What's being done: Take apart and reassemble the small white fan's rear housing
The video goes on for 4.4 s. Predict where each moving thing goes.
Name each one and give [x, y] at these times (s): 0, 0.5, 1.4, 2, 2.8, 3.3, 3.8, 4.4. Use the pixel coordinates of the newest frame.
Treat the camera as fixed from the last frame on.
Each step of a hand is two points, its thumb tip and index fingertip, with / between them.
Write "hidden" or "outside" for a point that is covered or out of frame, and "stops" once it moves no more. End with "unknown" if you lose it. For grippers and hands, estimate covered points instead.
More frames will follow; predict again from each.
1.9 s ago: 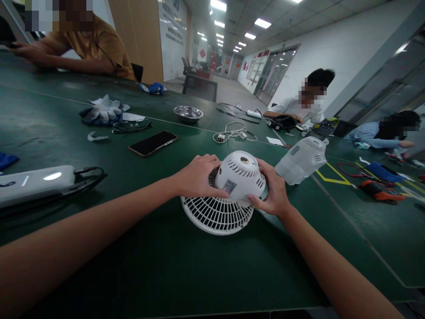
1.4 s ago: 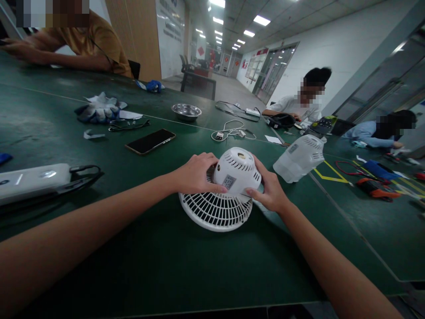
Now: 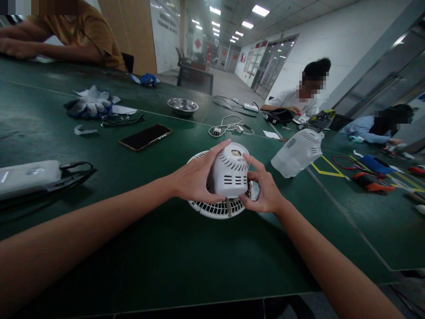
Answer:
white fan grille with motor: [216, 189] [216, 189] [215, 187] [215, 188] [215, 180] [235, 160] [231, 164] [225, 162]
white motor cover with QR label: [230, 170] [230, 172] [229, 170] [228, 172] [237, 161] hidden hidden [270, 160]
left hand: [223, 200]/[230, 139] [222, 195]/[230, 145] [220, 195]/[231, 144] [219, 199]/[229, 146] [198, 145]/[203, 147] [214, 162]/[213, 160] [212, 162]/[208, 166] [208, 162]/[205, 162]
right hand: [238, 197]/[241, 154] [238, 195]/[239, 157] [236, 196]/[238, 157] [236, 198]/[237, 158] [236, 184]/[253, 144] unknown

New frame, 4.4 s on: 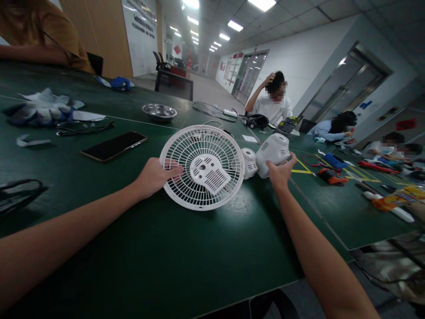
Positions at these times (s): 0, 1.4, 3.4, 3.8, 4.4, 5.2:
white fan grille with motor: [203, 167] [204, 168] [209, 166] [214, 167] [196, 186] [197, 186]
white motor cover with QR label: [248, 163] [262, 165] hidden hidden hidden hidden
stack of white motor covers: [273, 154] [279, 148] [273, 157] stops
left hand: [185, 169]/[182, 169] [184, 169]/[183, 170] [183, 164]/[181, 163] [179, 159]/[181, 158] [183, 165]/[186, 165] [184, 163]/[182, 157]
right hand: [268, 161]/[287, 152] [275, 156]/[291, 150] [234, 167]/[220, 170] unknown

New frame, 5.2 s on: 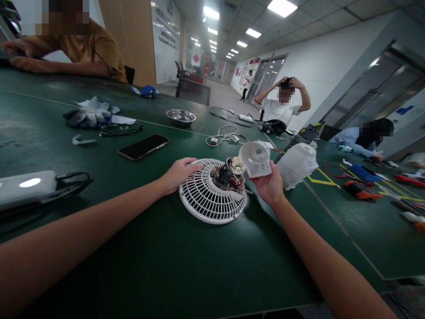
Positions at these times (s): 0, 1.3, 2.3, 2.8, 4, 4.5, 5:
white fan grille with motor: [213, 189] [207, 213] [214, 200] [214, 198] [214, 186] [226, 173] [226, 175]
white motor cover with QR label: [256, 159] [230, 181] [229, 181] [228, 180] [237, 166] [240, 177] [253, 166]
left hand: [203, 166]/[200, 160] [221, 200]/[220, 176] [216, 193]/[223, 155] [225, 209]/[222, 151] [190, 152]/[197, 151] [206, 167]/[205, 165] [205, 169]/[204, 168]
right hand: [268, 160]/[260, 158] [233, 201]/[240, 161] [234, 203]/[241, 162] [233, 205]/[236, 168] [239, 186]/[254, 153] [247, 171]/[238, 176] [251, 171]/[256, 158]

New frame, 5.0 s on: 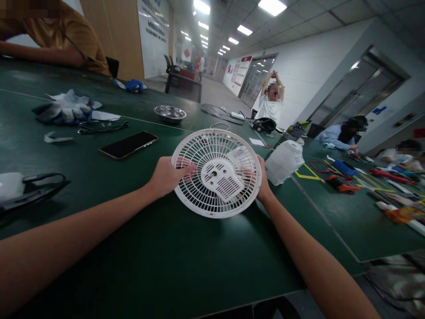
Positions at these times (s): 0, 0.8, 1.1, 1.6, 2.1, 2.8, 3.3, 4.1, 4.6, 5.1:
white fan grille with motor: [216, 173] [208, 170] [208, 169] [210, 169] [209, 170] [210, 169] [212, 170] [218, 166] [203, 186] [204, 187]
white motor cover with QR label: [244, 163] [257, 167] [257, 167] [257, 167] [267, 169] [269, 171] hidden hidden hidden hidden
plain white motor cover: hidden hidden hidden hidden hidden [305, 138] [239, 160] stops
stack of white motor covers: [285, 161] [283, 159] [286, 154] [271, 148] [284, 153] [285, 156] [278, 160] stops
left hand: [196, 167]/[194, 166] [193, 165]/[190, 165] [193, 166]/[190, 164] [194, 164]/[191, 164] [193, 166]/[191, 164] [192, 166]/[190, 164] [192, 165]/[190, 164] [189, 157]/[188, 157] [187, 153]/[195, 164] [192, 164]/[195, 165]
right hand: [242, 168]/[247, 155] [275, 167]/[293, 162] [274, 165]/[289, 165] [258, 161]/[271, 158] [275, 163]/[291, 157] [289, 156]/[310, 148] [238, 170]/[247, 165] [238, 171]/[228, 168] [224, 188]/[229, 164] [241, 169]/[251, 152]

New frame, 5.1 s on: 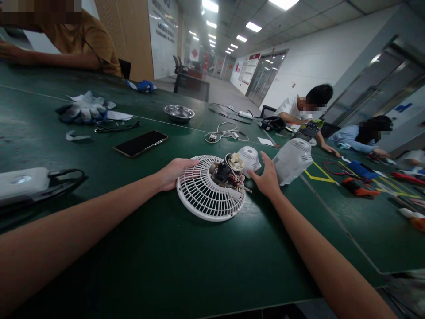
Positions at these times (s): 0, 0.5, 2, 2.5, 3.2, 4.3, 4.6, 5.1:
white fan grille with motor: [212, 186] [211, 187] [208, 204] [208, 206] [210, 199] [214, 195] [217, 186] [233, 166]
plain white motor cover: [250, 159] [244, 155] [231, 174] [230, 175] [231, 173] [229, 176] [236, 166] [246, 173]
left hand: [200, 163]/[203, 164] [201, 162]/[199, 156] [218, 192]/[216, 170] [219, 193]/[215, 170] [216, 184]/[218, 163] [221, 200]/[224, 153] [207, 165]/[207, 147] [195, 154]/[200, 147]
right hand: [249, 169]/[260, 152] [252, 168]/[256, 151] [238, 193]/[241, 157] [233, 194]/[236, 159] [230, 199]/[242, 153] [227, 203]/[239, 159] [243, 183]/[251, 152] [249, 177]/[242, 162]

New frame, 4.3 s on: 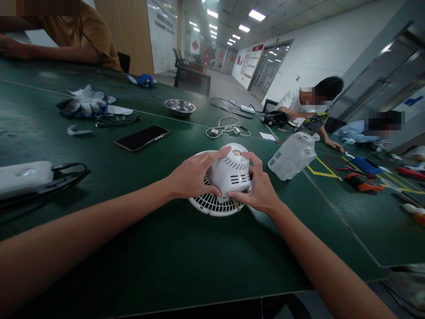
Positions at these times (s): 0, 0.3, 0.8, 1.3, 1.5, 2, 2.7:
white fan grille with motor: [216, 189] [219, 181] [235, 160] [228, 167] [226, 167] [217, 161] [219, 162]
plain white motor cover: [231, 170] [238, 160] [248, 167] [243, 162] [263, 155] [267, 164] [267, 164]
stack of white motor covers: [293, 155] [293, 155] [293, 155] [293, 155] [293, 155] [297, 155] [282, 144]
left hand: [222, 194]/[226, 147] [209, 159]/[208, 141] [196, 148]/[202, 141] [208, 162]/[207, 161] [206, 162]/[204, 162] [201, 160]/[200, 158] [202, 160]/[200, 158]
right hand: [229, 197]/[241, 152] [245, 178]/[253, 146] [251, 171]/[243, 156] [251, 163]/[251, 151] [258, 164]/[273, 149] [292, 159]/[317, 149] [273, 155]/[290, 149]

